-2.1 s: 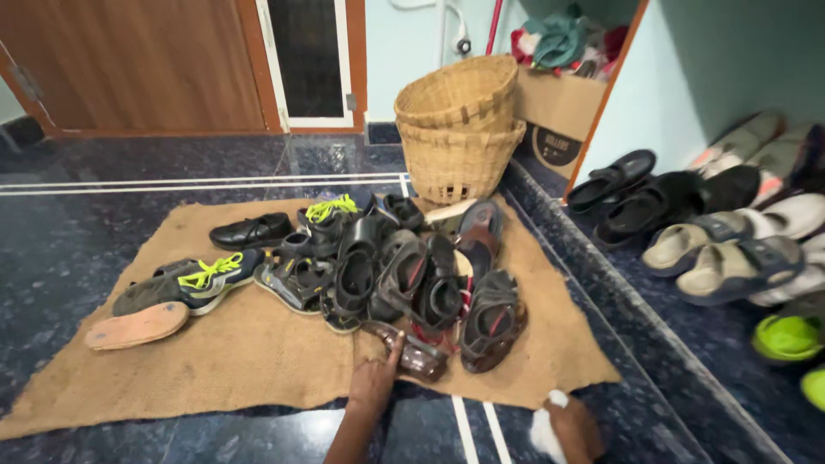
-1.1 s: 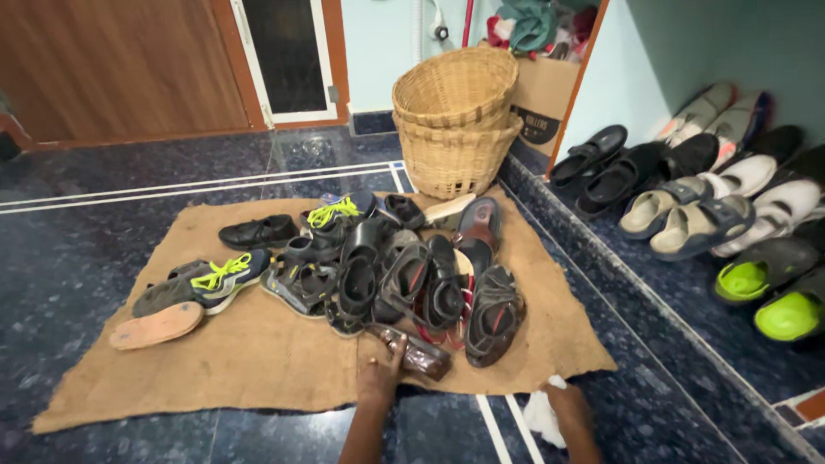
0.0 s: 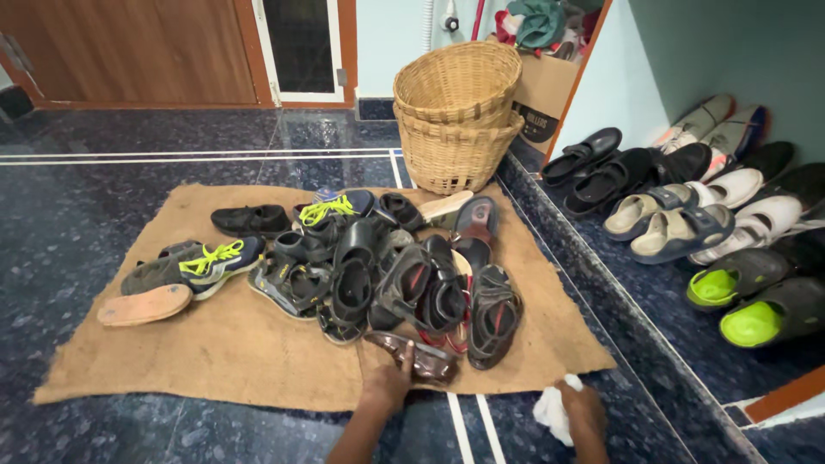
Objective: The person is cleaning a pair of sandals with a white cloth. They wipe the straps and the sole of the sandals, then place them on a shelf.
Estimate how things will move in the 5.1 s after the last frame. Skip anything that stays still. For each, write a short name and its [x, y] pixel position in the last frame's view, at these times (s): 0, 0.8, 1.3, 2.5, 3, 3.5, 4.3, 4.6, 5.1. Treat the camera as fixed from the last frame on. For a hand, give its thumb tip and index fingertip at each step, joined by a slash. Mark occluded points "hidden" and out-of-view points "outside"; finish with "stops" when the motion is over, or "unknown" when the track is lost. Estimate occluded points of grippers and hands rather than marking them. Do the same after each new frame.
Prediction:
white cloth: [553, 407] [638, 454] outside outside outside outside outside outside outside
left hand: [395, 387]/[407, 344] [421, 380]/[423, 340] [554, 414]/[554, 397] outside outside outside outside outside outside
right hand: [557, 382]/[573, 393] [641, 418]/[653, 434] [726, 442]/[710, 449] outside outside outside outside outside outside

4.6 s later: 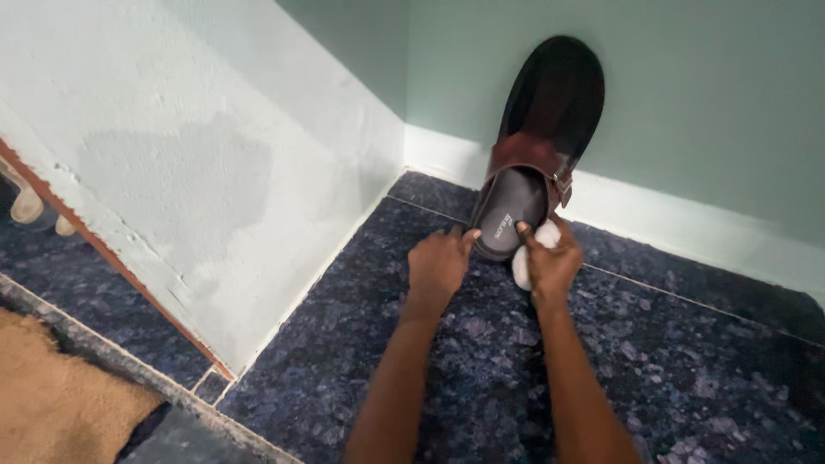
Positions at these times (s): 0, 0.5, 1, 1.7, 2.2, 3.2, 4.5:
white cloth: [531, 255] [540, 248] [513, 283] [529, 432] outside outside [94, 463]
brown buckled sandal with black sole: [539, 151] [539, 149] [571, 137] stops
left hand: [478, 231]/[460, 235] [482, 236]/[450, 232] [465, 284]/[455, 257] outside/[460, 389] outside outside outside
right hand: [520, 224]/[547, 212] [539, 217]/[564, 218] [516, 274]/[536, 267] [538, 446]/[536, 427] [605, 389]/[508, 392] outside [72, 463]/[98, 433]

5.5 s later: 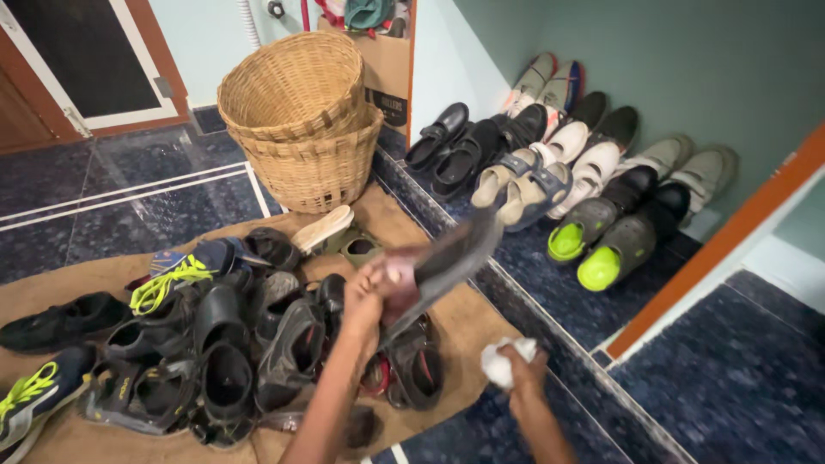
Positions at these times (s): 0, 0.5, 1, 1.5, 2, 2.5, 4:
white cloth: [504, 361] [509, 320] [433, 358] [439, 340] [428, 323] [438, 338] [523, 285]
brown buckled sandal with black sole: [425, 277] [428, 329] [434, 328] [429, 328] [423, 328] [425, 326] [416, 309]
left hand: [397, 277]/[396, 257] [409, 337]/[412, 318] [397, 303]/[422, 314] [404, 304]/[414, 308] [408, 308]/[410, 303] [409, 308]/[411, 304] [418, 326]/[425, 318]
right hand: [501, 348]/[524, 341] [501, 319]/[511, 298] [441, 380]/[430, 344] [441, 354]/[440, 323] [437, 335]/[429, 306] [443, 352]/[440, 326] [522, 299]/[521, 271]

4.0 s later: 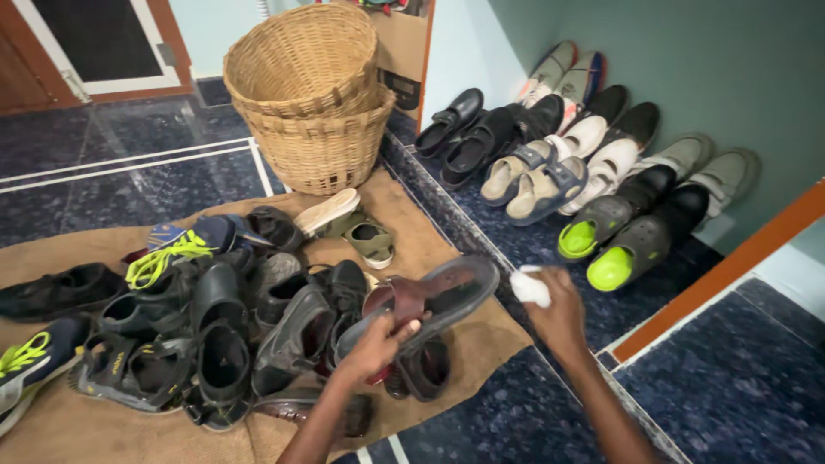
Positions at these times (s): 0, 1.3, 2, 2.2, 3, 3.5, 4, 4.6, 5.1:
white cloth: [530, 286] [426, 253] [437, 235] [439, 239] [413, 274] [410, 286] [422, 279] [409, 287] [396, 357]
brown buckled sandal with black sole: [416, 309] [378, 293] [382, 290] [383, 293] [383, 304] [384, 306] [399, 304] [393, 303] [386, 300]
left hand: [418, 326]/[425, 317] [371, 302]/[382, 292] [372, 306]/[381, 295] [373, 306]/[383, 296] [365, 295]/[374, 293] [371, 295]/[379, 293] [392, 295]/[398, 293] [382, 290]/[387, 291] [373, 278]/[382, 280]
right hand: [528, 300]/[527, 272] [428, 270]/[424, 261] [439, 249]/[436, 239] [439, 257]/[437, 251] [421, 282]/[408, 268] [421, 293]/[408, 280] [435, 289]/[421, 267] [414, 303]/[400, 291] [416, 370]/[392, 352]

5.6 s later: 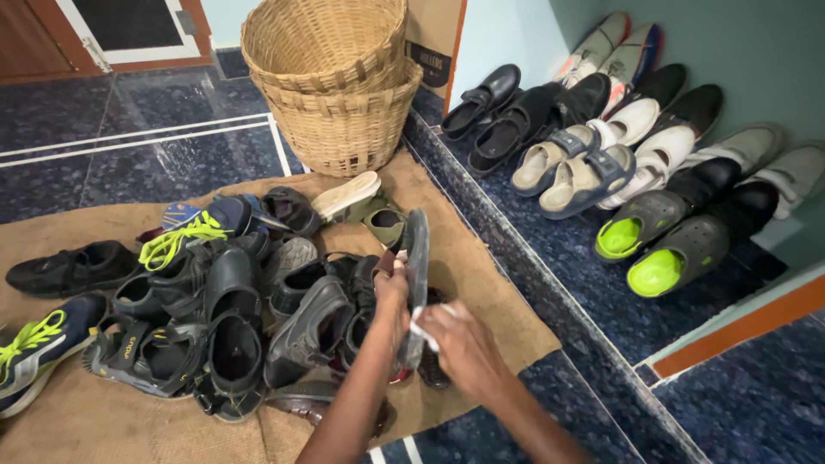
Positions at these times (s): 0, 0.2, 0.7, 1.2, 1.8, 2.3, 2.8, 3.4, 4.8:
white cloth: [424, 326] [425, 338] [445, 289] [431, 327] [478, 292] [516, 265] [434, 336] [445, 331] [474, 318]
brown buckled sandal with black sole: [411, 286] [412, 283] [424, 301] [433, 304] [437, 308] [439, 314] [451, 311] [455, 316] [459, 313]
left hand: [398, 261]/[408, 255] [402, 260]/[412, 257] [414, 281]/[429, 281] [416, 288]/[439, 295] [421, 290]/[441, 299] [422, 299]/[441, 307] [403, 287]/[451, 292] [413, 299]/[432, 298] [469, 349]/[472, 328]
right hand: [439, 340]/[414, 326] [429, 358]/[415, 347] [448, 302]/[438, 285] [439, 337]/[432, 317] [442, 330]/[435, 314] [522, 266]/[511, 256] [426, 349]/[421, 323] [441, 344]/[437, 326] [480, 341]/[469, 314]

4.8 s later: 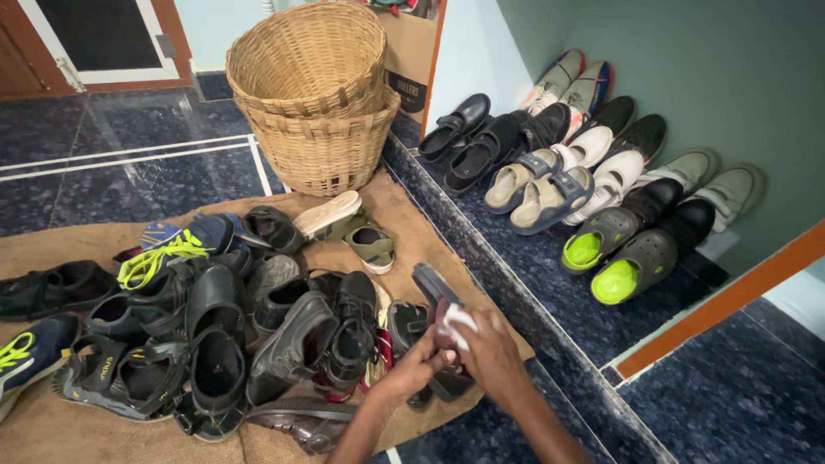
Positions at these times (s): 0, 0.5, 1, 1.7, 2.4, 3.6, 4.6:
white cloth: [456, 325] [455, 305] [503, 320] [439, 350] [460, 362] [496, 318] [438, 363]
brown buckled sandal with black sole: [442, 322] [448, 322] [445, 313] [419, 325] [424, 324] [422, 325] [402, 328]
left hand: [453, 355]/[454, 336] [462, 355]/[461, 327] [441, 309]/[440, 301] [429, 325]/[399, 299] [426, 318]/[401, 297] [443, 341]/[397, 300] [400, 330]/[396, 312]
right hand: [462, 346]/[451, 321] [461, 318]/[450, 303] [496, 334]/[494, 311] [433, 355]/[432, 334] [459, 375]/[451, 358] [495, 338]/[485, 319] [421, 397]/[420, 380]

